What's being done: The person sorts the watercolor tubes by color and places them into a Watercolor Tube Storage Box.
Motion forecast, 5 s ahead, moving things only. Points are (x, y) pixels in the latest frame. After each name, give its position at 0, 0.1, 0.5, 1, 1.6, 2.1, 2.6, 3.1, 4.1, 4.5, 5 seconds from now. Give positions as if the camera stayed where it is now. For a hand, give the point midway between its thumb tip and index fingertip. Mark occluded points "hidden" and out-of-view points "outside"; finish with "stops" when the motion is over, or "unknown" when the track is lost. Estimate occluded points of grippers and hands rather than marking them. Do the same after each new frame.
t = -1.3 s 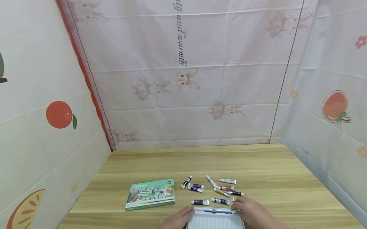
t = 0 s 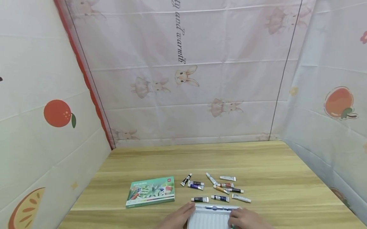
dark blue paint tube: (220, 198) (220, 198) (220, 198) (220, 198) (220, 198) (218, 198) (218, 198) (219, 203) (228, 216) (231, 220) (233, 225)
right hand: outside outside outside outside (231, 227) (217, 198) (214, 198) (214, 204) (221, 218) (226, 222) (228, 225)

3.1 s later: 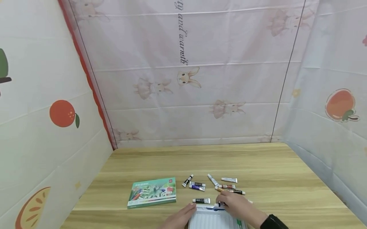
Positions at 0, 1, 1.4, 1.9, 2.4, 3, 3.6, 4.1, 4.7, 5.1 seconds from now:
dark blue paint tube: (221, 204) (230, 217) (233, 222) (235, 226) outside (235, 223) stops
white paint tube: (243, 199) (243, 199) (243, 199) (243, 199) (243, 199) (239, 197) (246, 202) (247, 207) (243, 206) (237, 208)
right hand: (216, 205) (223, 220) (228, 223) (229, 226) outside (237, 205) (241, 205) (242, 208) (240, 206) (233, 210)

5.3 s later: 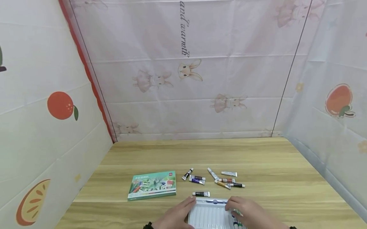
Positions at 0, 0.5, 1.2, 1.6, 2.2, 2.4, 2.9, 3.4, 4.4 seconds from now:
white paint tube: (229, 173) (229, 173) (229, 173) (229, 173) (229, 173) (229, 173) (227, 173) (225, 173) (223, 197)
right hand: (225, 213) (224, 223) unknown

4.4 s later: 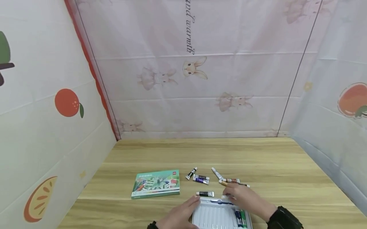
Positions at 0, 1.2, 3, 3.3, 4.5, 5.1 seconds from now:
white paint tube: (227, 198) (232, 220) (230, 216) stops
ochre paint tube: (224, 184) (224, 184) (225, 187) (226, 187) (224, 196) (221, 214)
right hand: (223, 197) (227, 220) (219, 186) (221, 187) (218, 196) (215, 216)

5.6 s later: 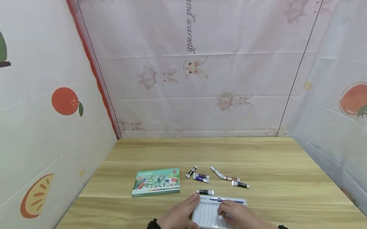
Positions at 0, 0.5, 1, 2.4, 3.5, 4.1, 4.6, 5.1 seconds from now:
ochre paint tube: (224, 215) (228, 213) (230, 188) hidden (231, 189) stops
white paint tube: (217, 172) (217, 172) (217, 172) (214, 178) (220, 212) (225, 217) stops
right hand: (217, 217) (221, 215) (223, 190) (213, 179) (215, 213) (220, 216) (222, 218) (222, 212)

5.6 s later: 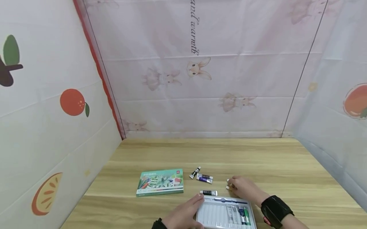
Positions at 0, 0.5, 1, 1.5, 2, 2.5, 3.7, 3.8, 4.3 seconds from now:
ochre paint tube: (232, 188) (231, 191) (228, 203) (223, 217) (228, 221) hidden (226, 214) stops
right hand: (227, 187) (226, 191) (220, 204) (216, 219) (222, 221) (222, 219) (237, 192) stops

